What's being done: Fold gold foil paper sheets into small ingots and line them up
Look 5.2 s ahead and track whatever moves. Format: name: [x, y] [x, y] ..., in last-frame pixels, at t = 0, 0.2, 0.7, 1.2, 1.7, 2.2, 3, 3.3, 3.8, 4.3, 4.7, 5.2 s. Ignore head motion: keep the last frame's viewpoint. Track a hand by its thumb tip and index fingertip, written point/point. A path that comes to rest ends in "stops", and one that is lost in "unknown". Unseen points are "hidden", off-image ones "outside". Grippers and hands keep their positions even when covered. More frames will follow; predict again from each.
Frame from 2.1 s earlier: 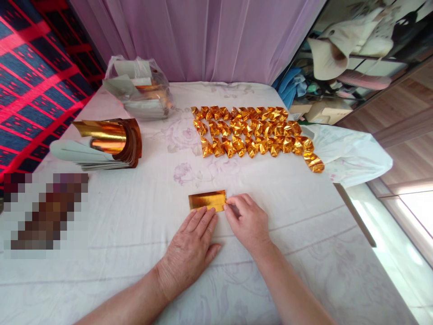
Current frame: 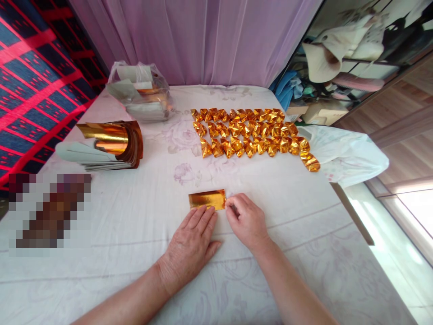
left hand: [220, 241]/[217, 215] [220, 241]/[217, 215] [219, 241]/[218, 214] [218, 239]/[217, 213] [207, 241]/[208, 218] [208, 241]/[208, 217] [199, 238]/[200, 219] [198, 235]/[200, 220] [193, 230]/[197, 215] [213, 233]/[212, 214] stops
right hand: [231, 205]/[227, 208] [231, 204]/[224, 201] [221, 206]/[217, 209] [220, 205]/[217, 209] [220, 205]/[217, 209] [220, 205]/[217, 209] [220, 205]/[218, 209] [220, 206]/[217, 210] [220, 205]/[217, 209] [223, 207]/[216, 208] [226, 206]/[221, 206] [229, 206]/[220, 205]

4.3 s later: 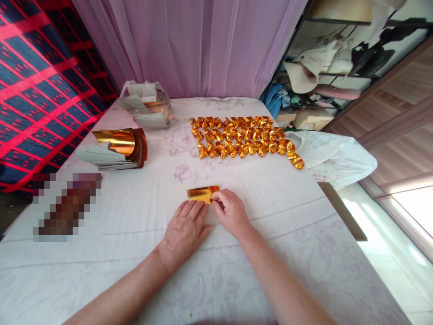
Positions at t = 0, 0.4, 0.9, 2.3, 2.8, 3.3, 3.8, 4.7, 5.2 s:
right hand: [218, 201]/[211, 202] [221, 200]/[216, 200] [223, 200]/[216, 199] [214, 201]/[207, 201] [211, 201]/[207, 202] [215, 202]/[206, 201] [209, 202]/[206, 202] [207, 203]/[205, 202] [214, 204]/[205, 203]

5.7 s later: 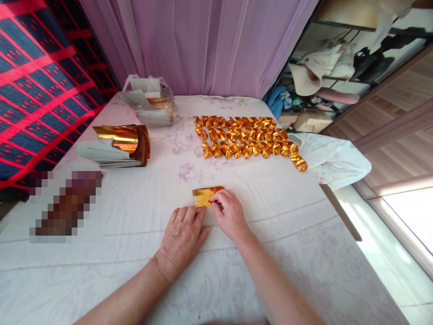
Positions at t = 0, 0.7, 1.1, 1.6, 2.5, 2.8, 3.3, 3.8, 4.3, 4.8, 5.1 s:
gold foil paper sheet: [208, 196] [209, 196] [208, 197] [208, 196] [208, 196] [208, 196] [209, 197] [219, 191] [218, 194] stops
left hand: [205, 225]/[204, 209] [202, 223]/[199, 208] [198, 224]/[194, 210] [198, 222]/[200, 208] [197, 221]/[198, 209] [197, 221]/[198, 209] [196, 220]/[197, 209] [194, 219]/[193, 214] [194, 217]/[193, 213] [192, 214]/[192, 210] [193, 215]/[192, 196]
right hand: [216, 202]/[210, 203] [216, 203]/[209, 204] [217, 204]/[211, 204] [205, 202]/[209, 204] [209, 203]/[209, 203] [211, 203]/[209, 204] [221, 204]/[212, 203] [234, 195]/[231, 192] [241, 191]/[241, 184] [233, 199]/[233, 198] [235, 202]/[234, 201]

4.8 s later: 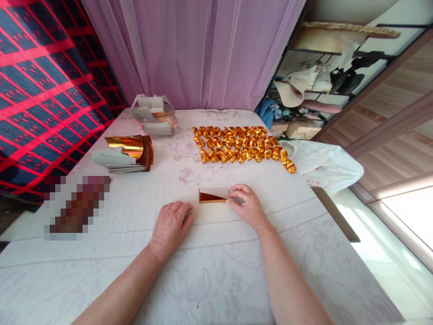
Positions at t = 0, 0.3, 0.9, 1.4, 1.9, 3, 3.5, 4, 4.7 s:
gold foil paper sheet: [214, 194] [214, 194] [214, 205] [212, 206] [213, 207] [212, 207] [212, 204] [210, 201] [210, 200]
left hand: [191, 214]/[192, 210] [192, 213]/[191, 196] [193, 217]/[191, 192] [206, 231]/[207, 207] [206, 230]/[207, 208] [205, 225]/[207, 211] [205, 222]/[207, 211] [203, 221]/[203, 200] [219, 243]/[219, 218]
right hand: [229, 200]/[229, 199] [230, 200]/[229, 200] [226, 199]/[226, 200] [224, 201]/[222, 200] [228, 198]/[224, 191] [230, 203]/[222, 204] [226, 220]/[221, 208] [224, 207]/[223, 210] [224, 205]/[227, 210]

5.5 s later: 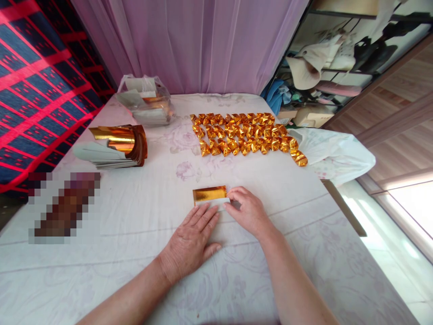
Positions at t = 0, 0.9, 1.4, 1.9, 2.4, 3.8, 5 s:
right hand: [227, 203]/[227, 203] [227, 203]/[225, 199] [227, 203]/[226, 202] [230, 211]/[221, 202] [231, 213]/[221, 202] [230, 211]/[221, 202] [228, 206]/[221, 202]

